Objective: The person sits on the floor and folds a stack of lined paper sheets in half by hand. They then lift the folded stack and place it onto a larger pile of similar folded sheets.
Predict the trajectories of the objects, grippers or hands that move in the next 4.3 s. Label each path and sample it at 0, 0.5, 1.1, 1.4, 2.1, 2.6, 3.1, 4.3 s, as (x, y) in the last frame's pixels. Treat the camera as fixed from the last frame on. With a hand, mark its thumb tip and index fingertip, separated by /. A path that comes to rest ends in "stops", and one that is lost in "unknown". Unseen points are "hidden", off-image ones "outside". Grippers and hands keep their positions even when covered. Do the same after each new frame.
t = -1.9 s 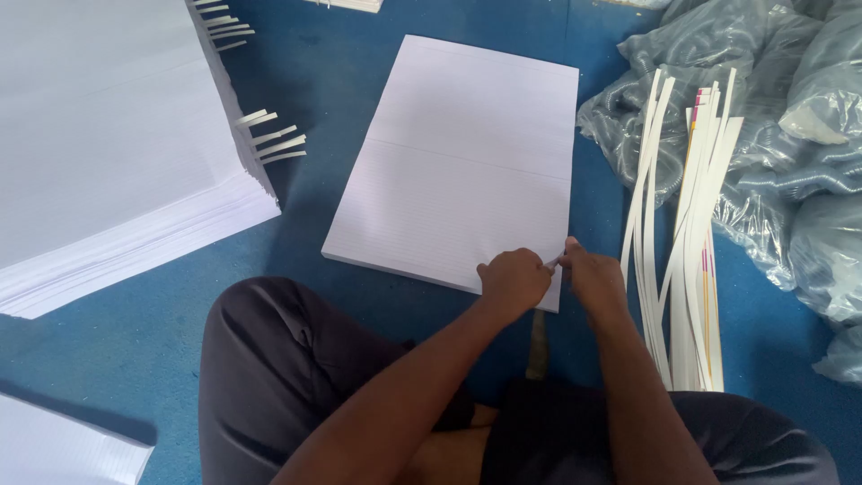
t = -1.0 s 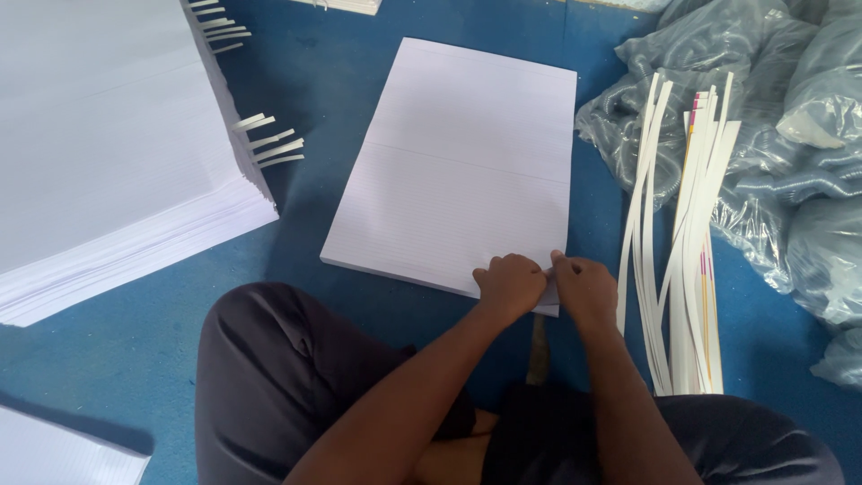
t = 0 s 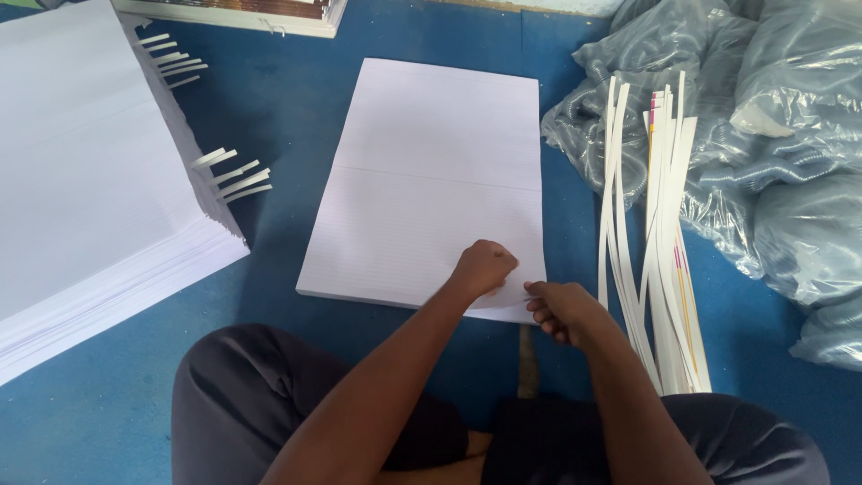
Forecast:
sheaf of lined paper sheets: (431, 185) (435, 181) (457, 182) (481, 184) (489, 174) (484, 173) stops
left hand: (512, 263)/(511, 268) (503, 231)/(506, 241) (449, 199)/(485, 213) (441, 193)/(480, 209) (423, 177)/(470, 189) (419, 172)/(464, 185) (455, 154)/(474, 170) (474, 171)/(473, 174)
right hand: (531, 286)/(534, 312) (523, 275)/(528, 296) (477, 307)/(499, 317) (485, 316)/(501, 325) (489, 326)/(511, 333) stops

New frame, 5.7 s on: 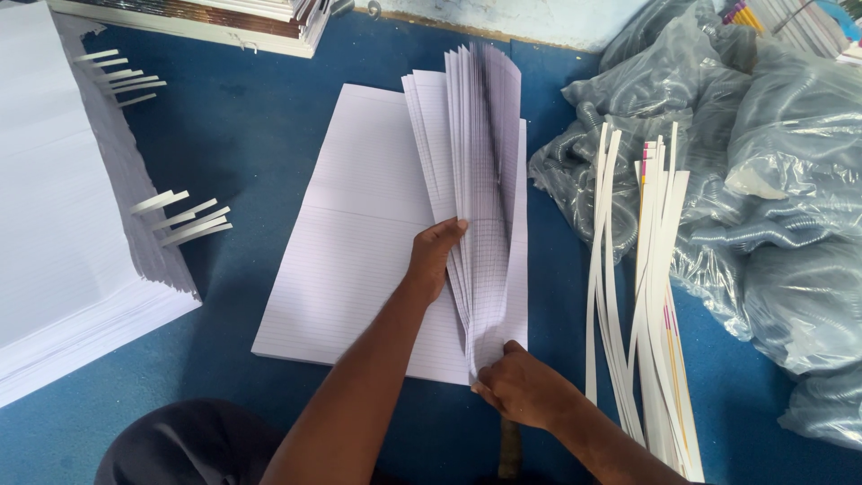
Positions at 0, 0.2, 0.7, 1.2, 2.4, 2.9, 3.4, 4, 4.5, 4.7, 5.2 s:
left hand: (466, 222)/(466, 222) (465, 224)/(466, 224) (461, 238)/(437, 195) (478, 226)/(472, 221) (467, 236)/(479, 221) (481, 229)/(477, 222) (476, 230)/(473, 224) (466, 236)/(468, 204) (486, 232)/(479, 221) stops

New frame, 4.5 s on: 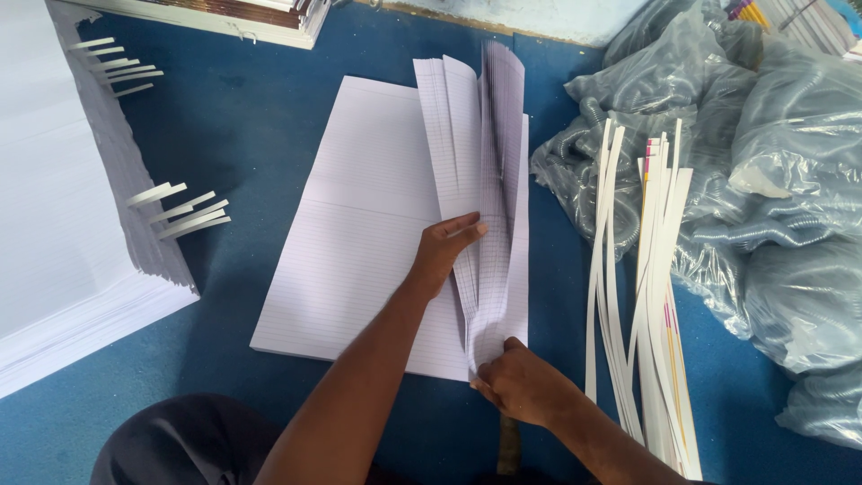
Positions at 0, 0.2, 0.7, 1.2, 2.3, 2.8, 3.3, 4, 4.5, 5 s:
left hand: (485, 228)/(478, 217) (484, 229)/(478, 217) (479, 229)/(477, 219) (468, 239)/(458, 192) (482, 231)/(481, 219) (477, 230)/(479, 220) (472, 230)/(484, 215) (489, 231)/(483, 218) (482, 233)/(480, 222) (473, 237)/(482, 220)

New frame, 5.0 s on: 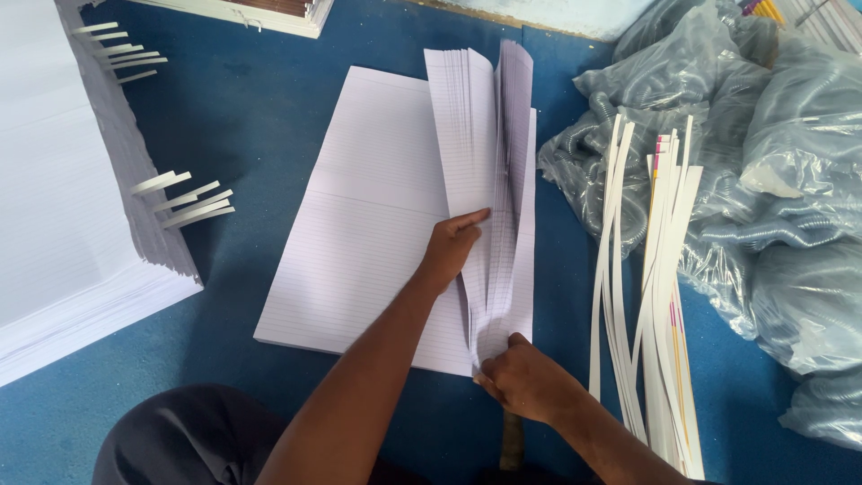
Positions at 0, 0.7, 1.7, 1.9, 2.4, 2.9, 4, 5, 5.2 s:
left hand: (477, 233)/(487, 215) (493, 227)/(488, 215) (484, 223)/(490, 208) (499, 226)/(489, 211) (496, 230)/(489, 210) (491, 230)/(490, 212) (501, 230)/(494, 217) (484, 228)/(479, 183) (480, 233)/(494, 218)

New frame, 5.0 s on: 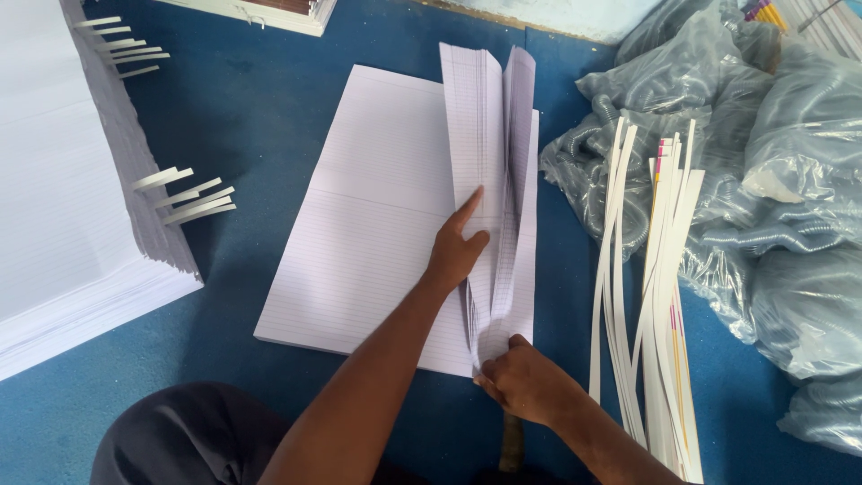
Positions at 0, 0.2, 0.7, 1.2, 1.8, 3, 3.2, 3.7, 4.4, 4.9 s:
left hand: (486, 228)/(483, 183) (482, 234)/(495, 218) (506, 230)/(497, 218) (500, 229)/(495, 218) (487, 230)/(499, 217) (497, 230)/(493, 217) (492, 229)/(480, 191) (498, 219)/(499, 213) (503, 228)/(497, 217) (495, 229)/(490, 193)

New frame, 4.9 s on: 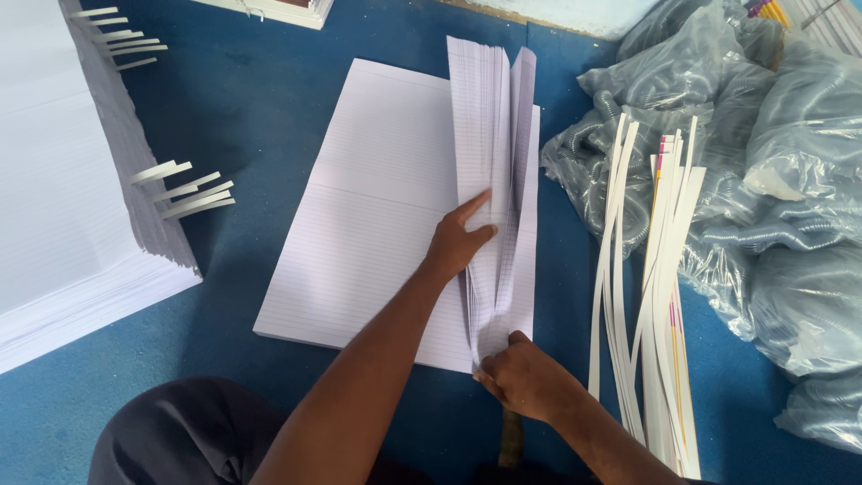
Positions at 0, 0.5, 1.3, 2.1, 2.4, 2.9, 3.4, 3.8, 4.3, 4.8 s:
left hand: (496, 227)/(491, 191) (502, 220)/(500, 220) (504, 227)/(498, 217) (489, 234)/(493, 210) (491, 226)/(483, 219) (497, 212)/(490, 218) (507, 223)/(493, 215) (504, 224)/(491, 216) (494, 226)/(486, 214) (486, 226)/(492, 196)

